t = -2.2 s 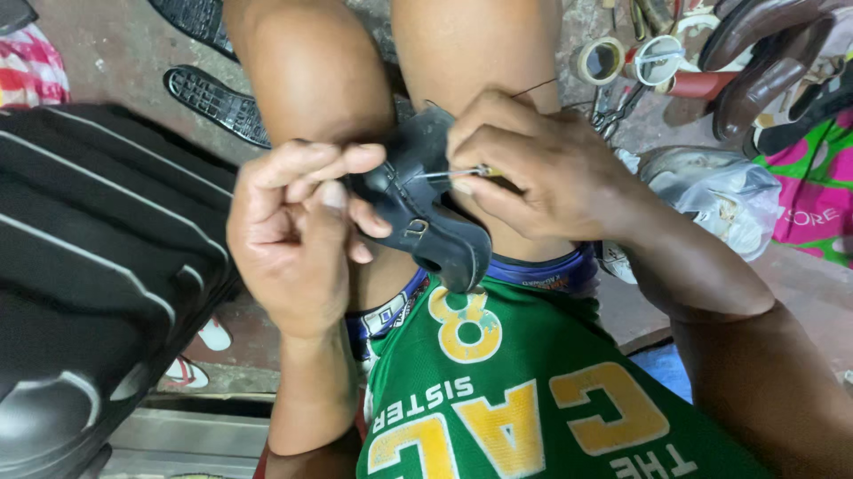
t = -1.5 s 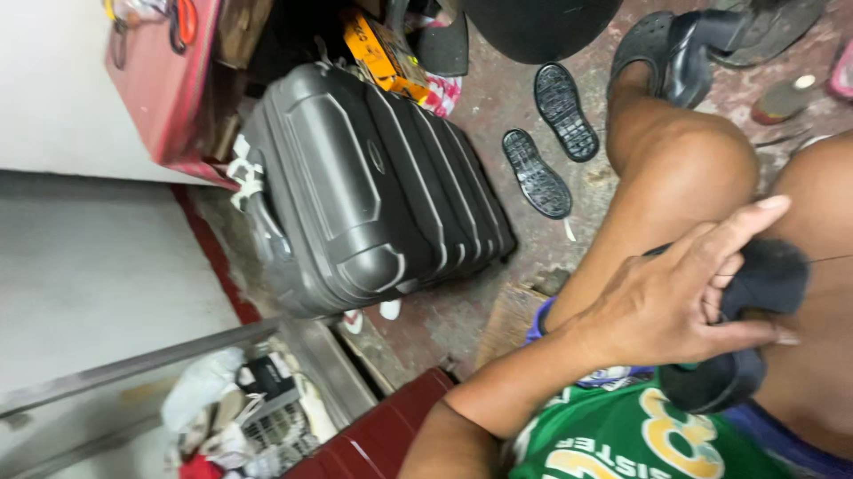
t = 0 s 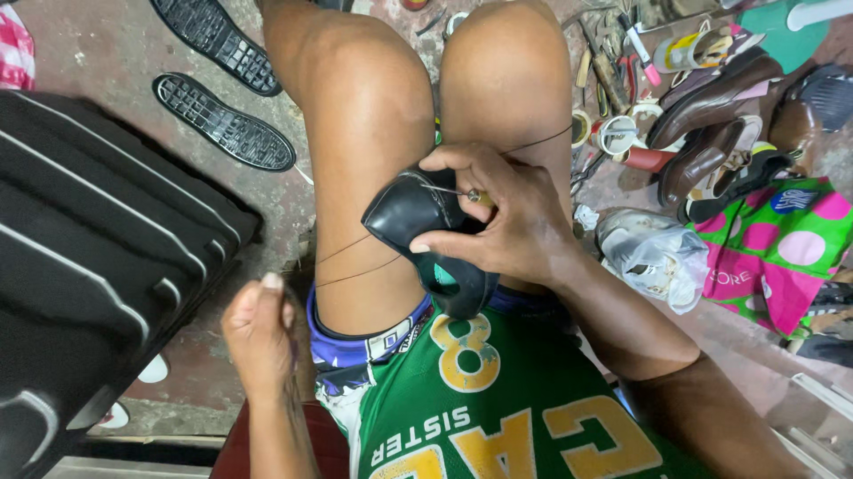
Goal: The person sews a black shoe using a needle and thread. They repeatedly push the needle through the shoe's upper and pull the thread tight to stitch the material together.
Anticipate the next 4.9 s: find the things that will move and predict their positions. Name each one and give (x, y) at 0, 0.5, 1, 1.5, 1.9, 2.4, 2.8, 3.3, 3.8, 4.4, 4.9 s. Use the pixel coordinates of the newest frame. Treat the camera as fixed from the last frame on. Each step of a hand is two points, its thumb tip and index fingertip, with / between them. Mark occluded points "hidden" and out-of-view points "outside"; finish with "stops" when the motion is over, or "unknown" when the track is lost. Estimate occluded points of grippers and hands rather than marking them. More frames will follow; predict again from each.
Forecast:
black heeled shoe with buckle: (426, 233) (438, 229) (442, 228) (421, 237) (417, 241) (450, 227) (475, 203) (464, 205) (452, 206) (444, 200) (435, 198)
stitching awl with yellow handle: (469, 194) (528, 202) (530, 209) (475, 164) (451, 186) (516, 148) (586, 161) (596, 214) (496, 214) (479, 201) (470, 190)
black sewing thread: (340, 263) (343, 237) (572, 149) (328, 237) (338, 232) (367, 233) (421, 156) (544, 151) (543, 153) (534, 144) (404, 150)
left hand: (269, 269)/(271, 303) (416, 250)/(387, 230) (385, 246)/(368, 280) (398, 243)/(386, 249) (399, 255)/(380, 276) (361, 243)/(334, 197) (445, 195)/(445, 158) (435, 192)/(445, 156) (429, 205)/(436, 166) (405, 205)/(434, 162) (419, 197)/(434, 156)
right hand: (419, 242)/(432, 154) (501, 256)/(499, 142) (502, 226)/(519, 209) (449, 178)/(459, 208) (414, 180)/(436, 202) (502, 126)/(490, 162) (577, 141)/(550, 165) (581, 212)/(566, 186) (517, 224)/(487, 202) (528, 229)/(486, 190) (509, 186)/(473, 179)

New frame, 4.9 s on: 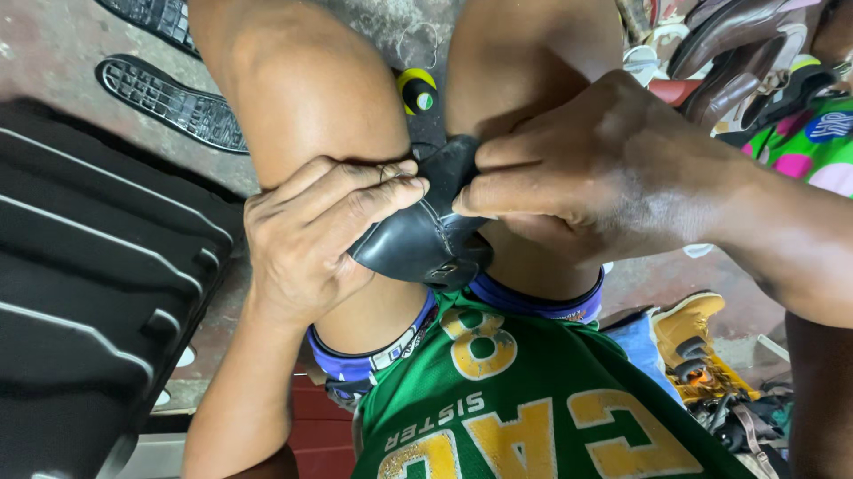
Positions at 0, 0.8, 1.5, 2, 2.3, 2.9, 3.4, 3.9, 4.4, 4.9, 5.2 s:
black heeled shoe with buckle: (424, 226) (436, 253) (456, 232) (472, 248) (476, 247) (459, 223) (459, 215) (440, 205) (435, 220) (463, 222) (487, 218)
stitching awl with yellow handle: (464, 213) (499, 206) (529, 200) (556, 206) (560, 216) (525, 250) (504, 245) (507, 226) (583, 196) (553, 238) (555, 252)
black sewing thread: (380, 170) (389, 171) (336, 231) (375, 277) (411, 292) (553, 135) (550, 122) (530, 139) (500, 220) (506, 239) (524, 310)
left hand: (404, 221)/(416, 177) (405, 209)/(420, 173) (213, 278)/(208, 280) (374, 331)/(356, 318) (369, 310)/(387, 310) (427, 258)/(431, 270) (428, 252)/(427, 267) (421, 249)/(422, 252) (361, 288)/(369, 273) (495, 261)/(490, 264) (429, 267)/(411, 263)
right hand: (510, 201)/(466, 202) (474, 218)/(473, 209) (514, 206)/(520, 199) (537, 221)/(534, 204) (539, 225)/(531, 219) (524, 258)/(522, 244) (519, 249)/(528, 239) (490, 244)/(562, 215) (536, 210)/(605, 183) (526, 263)/(589, 225) (498, 321)/(517, 250)

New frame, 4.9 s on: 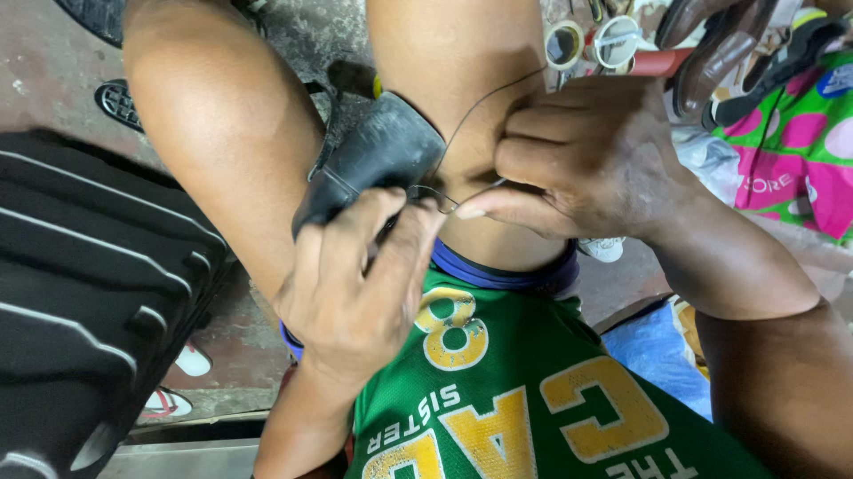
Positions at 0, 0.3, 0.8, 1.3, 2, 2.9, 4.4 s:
black heeled shoe with buckle: (373, 162) (390, 154) (390, 154) (379, 151) (396, 151) (392, 166) (394, 152)
stitching awl with yellow handle: (490, 188) (491, 199) (564, 151) (425, 188) hidden (460, 193) (488, 141)
black sewing thread: (440, 189) (460, 258) (359, 212) (411, 254) (419, 258) (313, 230) (312, 195)
left hand: (430, 212)/(417, 211) (360, 218)/(337, 212) (347, 231)/(316, 175) (462, 255)/(349, 156) (430, 256)/(337, 192) (371, 221)/(371, 211) (406, 231)/(394, 229)
right hand: (468, 216)/(524, 170) (443, 275)/(449, 198) (521, 174)/(550, 154) (469, 147)/(473, 135) (461, 218)/(437, 171) (418, 242)/(404, 131) (412, 218)/(428, 81)

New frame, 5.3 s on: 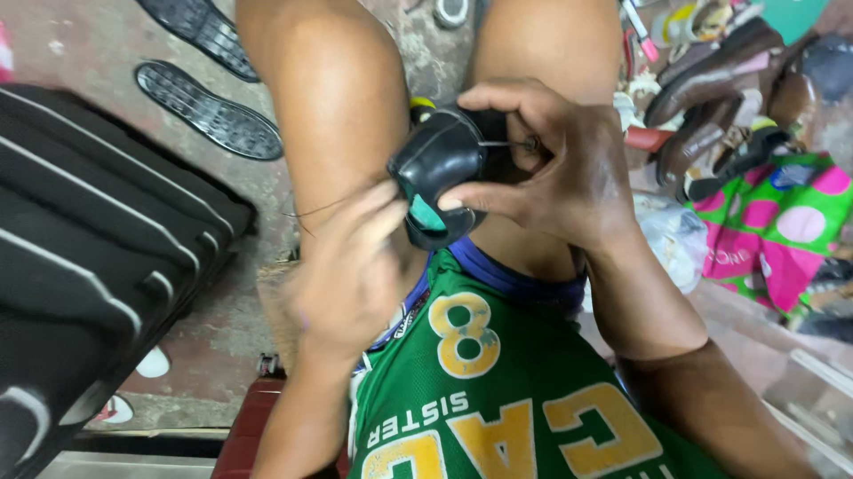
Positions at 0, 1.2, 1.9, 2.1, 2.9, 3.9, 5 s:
black heeled shoe with buckle: (443, 166) (434, 171) (425, 188) (430, 175) (457, 138) (461, 146) (440, 153)
stitching awl with yellow handle: (520, 144) (566, 171) (499, 127) (526, 92) (635, 208) (512, 173) hidden
black sewing thread: (320, 213) (491, 172) (322, 212) (341, 200) (577, 100) stops
left hand: (371, 242)/(384, 217) (416, 203)/(391, 191) (437, 203)/(425, 160) (443, 215)/(445, 162) (432, 161)/(438, 139) (450, 191)/(443, 159) (451, 187)/(442, 155)
right hand: (446, 195)/(475, 97) (521, 176)/(541, 169) (456, 130)/(486, 159) (494, 108)/(513, 152) (596, 189)/(588, 169) (552, 197)/(525, 170) (491, 178)/(490, 172)

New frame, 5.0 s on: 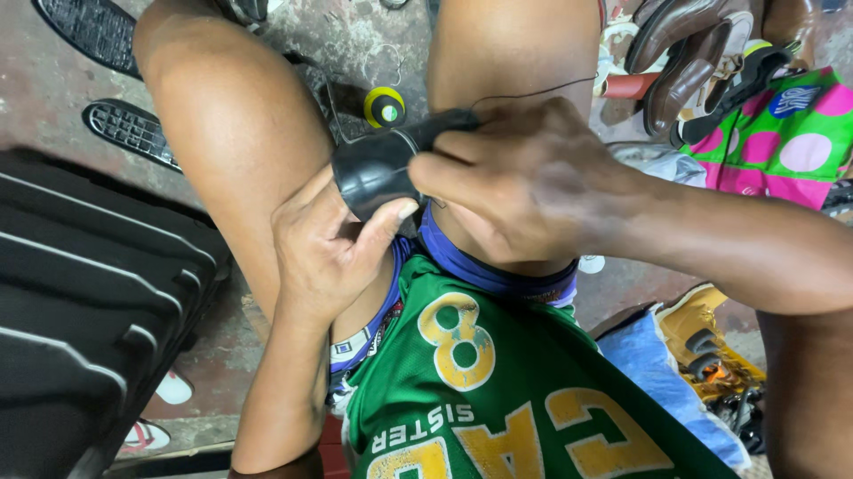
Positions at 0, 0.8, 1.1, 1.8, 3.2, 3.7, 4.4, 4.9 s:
black heeled shoe with buckle: (389, 166) (436, 170) (439, 170) (437, 172) (403, 182) (396, 181) (392, 173) (393, 186)
stitching awl with yellow handle: hidden (544, 169) (573, 159) (572, 162) (451, 208) (502, 151) (506, 181) (521, 97)
black sewing thread: (513, 96) (513, 96) (551, 82) (548, 97) (495, 74) (455, 105) (456, 200) (329, 215)
left hand: (410, 198)/(394, 166) (368, 258)/(385, 235) (407, 224)/(397, 217) (372, 331)/(361, 316) (393, 234)/(389, 242) (374, 219)/(384, 205) (437, 216)/(427, 208) (308, 236)/(265, 197)
right hand: (448, 186)/(445, 182) (533, 182)/(533, 159) (547, 172)/(543, 156) (540, 180)/(530, 162) (494, 216)/(473, 191) (463, 167)/(541, 122) (478, 208)/(530, 170) (546, 107)/(543, 96)

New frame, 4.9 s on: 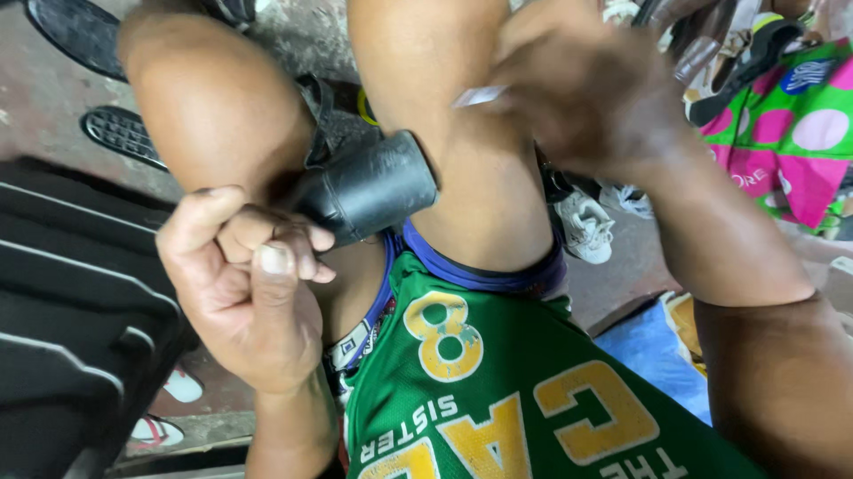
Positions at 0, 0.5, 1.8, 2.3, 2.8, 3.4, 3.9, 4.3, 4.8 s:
black heeled shoe with buckle: (363, 189) (378, 180) (378, 194) (363, 194) (398, 134) (399, 198) (412, 181) (392, 181) (373, 176)
stitching awl with yellow handle: (496, 94) (501, 199) (550, 124) (457, 208) (460, 106) (476, 191) (494, 180) (471, 180) (440, 188)
black sewing thread: (300, 220) (303, 203) (418, 272) (488, 121) (333, 208) (264, 288) (556, 94) (570, 103) (541, 99)
left hand: (278, 241)/(237, 205) (301, 217)/(250, 164) (434, 266)/(301, 156) (297, 253)/(300, 236) (356, 206)/(341, 224) (194, 260)/(172, 263) (395, 221)/(379, 222) (382, 230)/(373, 199) (366, 196)/(373, 171)
right hand: (522, 104)/(517, 92) (489, 230)/(501, 164) (578, 156)/(566, 156) (430, 270)/(414, 180) (444, 155)/(422, 103) (422, 227)/(413, 151) (434, 230)/(434, 137) (410, 228)/(402, 140) (386, 228)/(374, 139)

